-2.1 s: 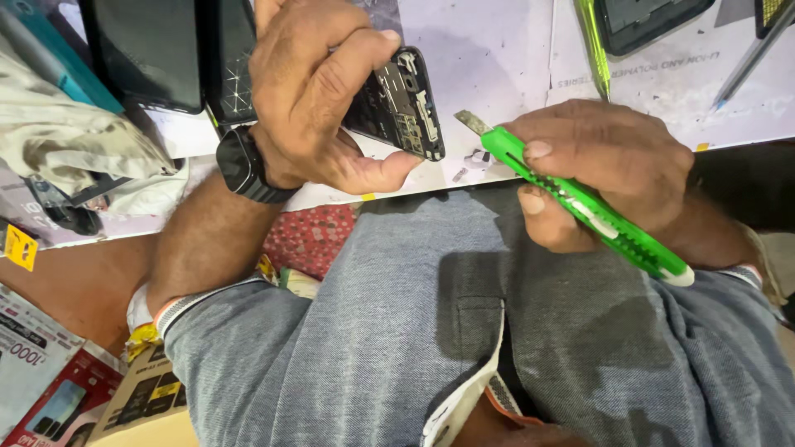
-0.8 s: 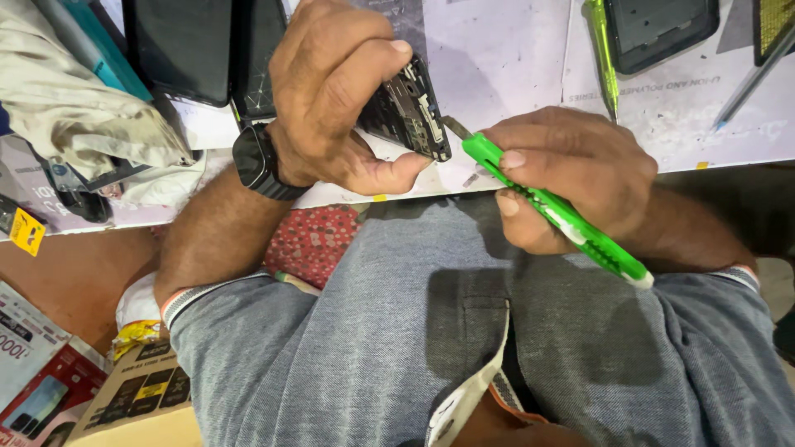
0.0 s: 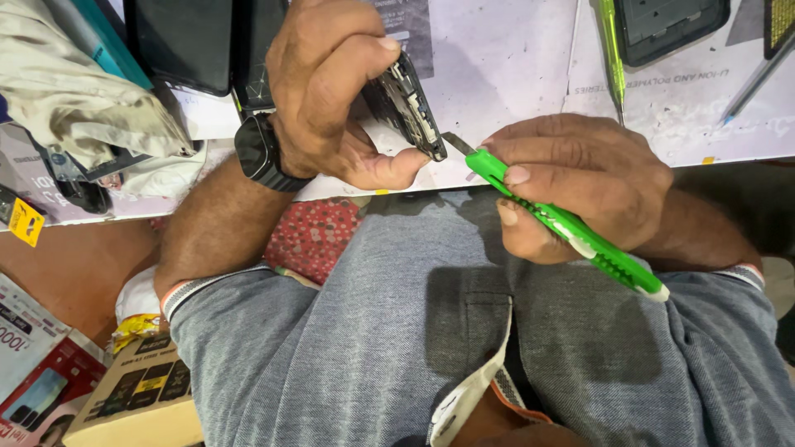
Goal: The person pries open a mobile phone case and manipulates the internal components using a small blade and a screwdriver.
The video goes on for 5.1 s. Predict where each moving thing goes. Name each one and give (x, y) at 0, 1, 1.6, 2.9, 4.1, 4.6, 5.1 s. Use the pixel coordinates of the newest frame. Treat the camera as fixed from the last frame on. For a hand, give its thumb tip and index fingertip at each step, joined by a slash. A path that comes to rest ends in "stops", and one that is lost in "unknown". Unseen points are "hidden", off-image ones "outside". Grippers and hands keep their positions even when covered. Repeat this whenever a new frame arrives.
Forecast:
opened black smartphone: (400, 102) (407, 98) (409, 96) (434, 74) (439, 74) stops
green utility knife: (559, 221) (560, 231) (576, 228) (617, 86) (608, 70) (617, 120) (622, 91)
left hand: (429, 153)/(387, 49) (438, 135)/(386, 48) (437, 137)/(386, 49) (424, 113)/(433, 13) (427, 115)/(434, 10) stops
right hand: (501, 182)/(516, 166) (505, 183)/(517, 169) (511, 179)/(523, 164) (558, 80)/(560, 66) (559, 70)/(554, 72) (552, 100)/(564, 83) (558, 82)/(563, 68)

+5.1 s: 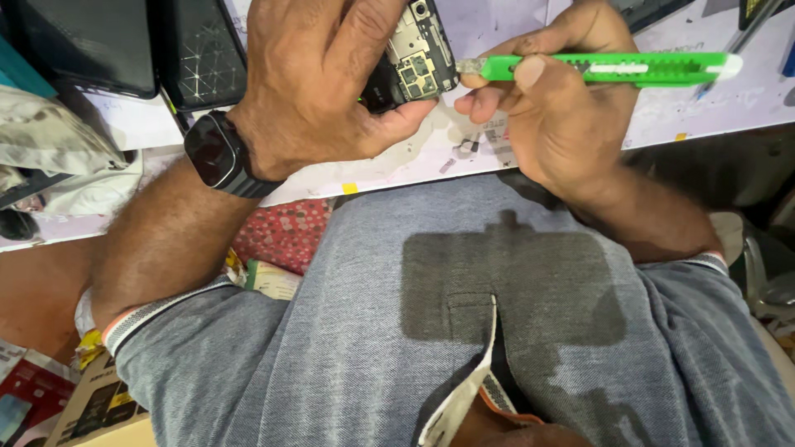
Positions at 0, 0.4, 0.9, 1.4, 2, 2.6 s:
opened black smartphone: (409, 57) (406, 58) (407, 61) (408, 70) (406, 74) (411, 62)
green utility knife: (601, 68) (596, 51) (602, 112) (597, 154) (571, 174) (613, 99)
left hand: (395, 103)/outside (397, 101)/outside (395, 97)/outside (407, 114)/outside (405, 115)/(403, 3) (403, 112)/outside
right hand: (533, 60)/(538, 44) (537, 52)/(536, 36) (520, 96)/(541, 69) (498, 121)/(507, 108) (494, 132)/(498, 120) (516, 88)/(542, 62)

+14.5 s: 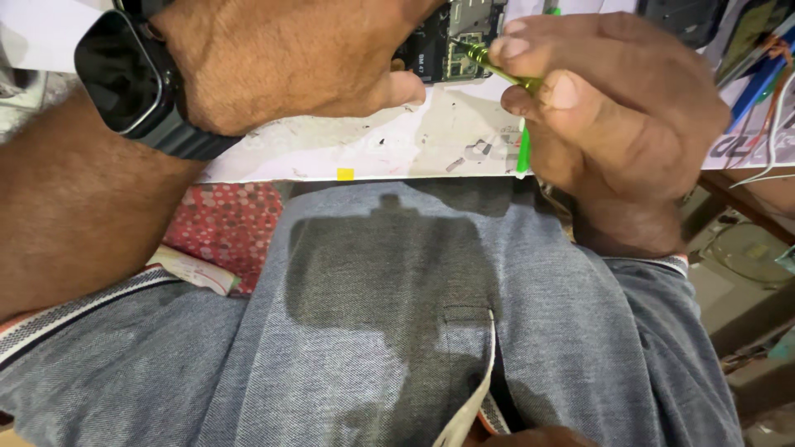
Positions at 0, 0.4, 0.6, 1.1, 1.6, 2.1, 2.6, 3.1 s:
opened black smartphone: hidden hidden (440, 40) (438, 28) (446, 5) (447, 11) (441, 7) (438, 9)
right hand: (499, 90)/(538, 87) (489, 96)/(537, 88) (500, 87)/(512, 98) (501, 82)/(540, 80) (516, 70)/(562, 66) (512, 72)/(569, 67) (504, 78)/(554, 71) (500, 81)/(549, 80)

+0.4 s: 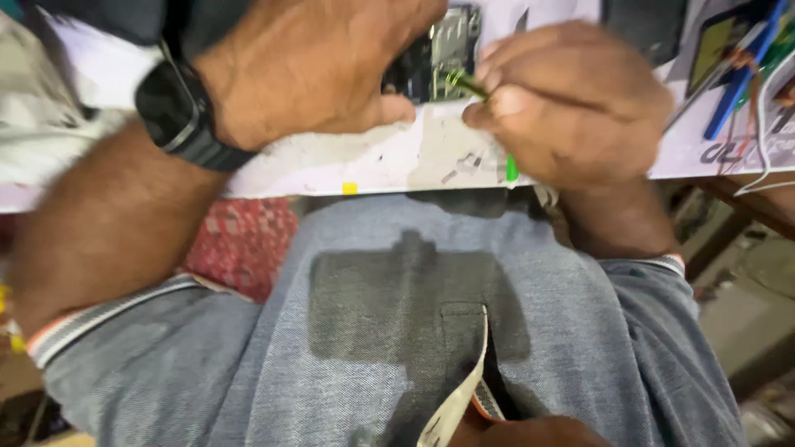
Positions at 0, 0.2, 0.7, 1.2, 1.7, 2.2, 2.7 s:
opened black smartphone: hidden (422, 71) (420, 62) (424, 44) (426, 48) (422, 46) (419, 47)
right hand: (462, 110)/(496, 99) (466, 101)/(471, 105) (467, 97)/(488, 89) (476, 86)/(500, 75) (473, 87)/(505, 75) (468, 92)/(493, 79) (466, 95)/(494, 88)

